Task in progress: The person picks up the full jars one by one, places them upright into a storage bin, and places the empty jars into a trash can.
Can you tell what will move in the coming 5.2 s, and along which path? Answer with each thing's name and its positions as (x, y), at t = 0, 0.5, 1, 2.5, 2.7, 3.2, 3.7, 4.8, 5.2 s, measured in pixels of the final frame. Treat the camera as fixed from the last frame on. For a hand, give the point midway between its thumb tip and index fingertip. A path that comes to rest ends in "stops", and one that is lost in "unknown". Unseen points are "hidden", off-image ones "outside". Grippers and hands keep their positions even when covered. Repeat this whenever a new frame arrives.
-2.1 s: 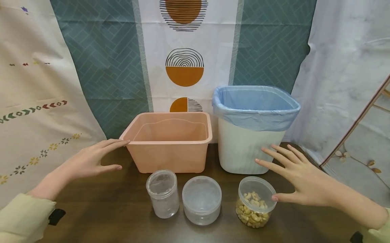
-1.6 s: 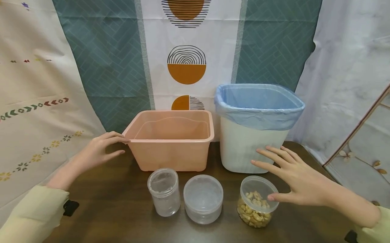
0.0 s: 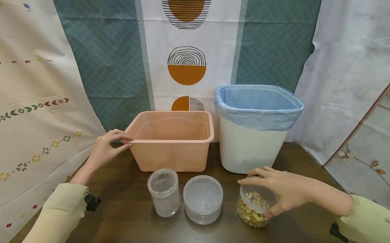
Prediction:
clear jar of cashews: (257, 202) (255, 202) (248, 179) (176, 106) (176, 110) (173, 123) (176, 130) (185, 137) (185, 137)
right hand: (250, 200) (250, 198) (244, 174) (172, 101) (168, 104) (169, 119) (171, 129) (172, 120) (173, 118)

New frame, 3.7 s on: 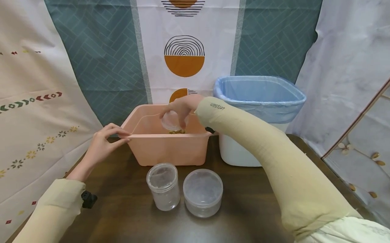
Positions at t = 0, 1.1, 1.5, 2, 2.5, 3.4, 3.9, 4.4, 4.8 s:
clear jar of cashews: (174, 125) (184, 131) stops
right hand: (169, 124) (170, 115) (170, 113) (169, 104) (175, 93) (225, 97) (242, 104) (257, 107) (266, 108)

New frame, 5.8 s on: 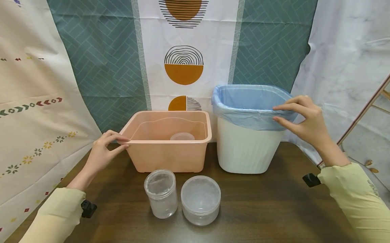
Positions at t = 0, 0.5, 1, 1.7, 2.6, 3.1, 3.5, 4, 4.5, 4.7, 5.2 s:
left hand: (126, 144) (126, 144) (126, 144) (126, 144) (130, 140) (148, 148) (158, 162) (165, 181) (165, 188) (164, 189) (163, 182)

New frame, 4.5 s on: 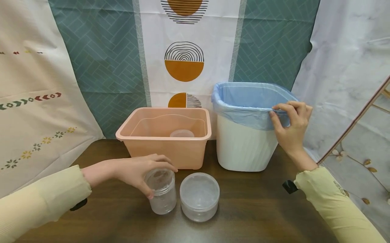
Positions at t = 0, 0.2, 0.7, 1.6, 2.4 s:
tall narrow empty clear jar: (161, 190) (161, 190) (159, 184) (174, 145) (203, 85)
left hand: (164, 185) (163, 186) (163, 179) (177, 137) (207, 75)

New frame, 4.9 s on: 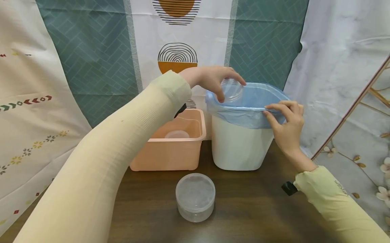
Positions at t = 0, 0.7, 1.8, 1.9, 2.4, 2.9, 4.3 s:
left hand: (233, 93) (233, 94) (224, 106) (226, 109) (225, 134) (211, 171) (200, 196)

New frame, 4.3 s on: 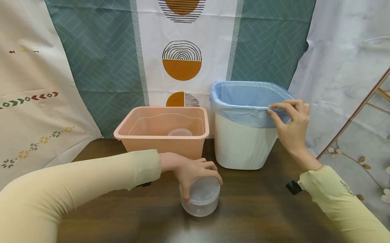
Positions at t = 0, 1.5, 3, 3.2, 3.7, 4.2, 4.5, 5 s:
wide short empty clear jar: (200, 194) (208, 125) (218, 88) (224, 87) (236, 82) (240, 79) (239, 84) (236, 89)
left hand: (203, 194) (215, 121) (229, 83) (234, 81) (245, 76) (249, 74) (247, 81) (245, 85)

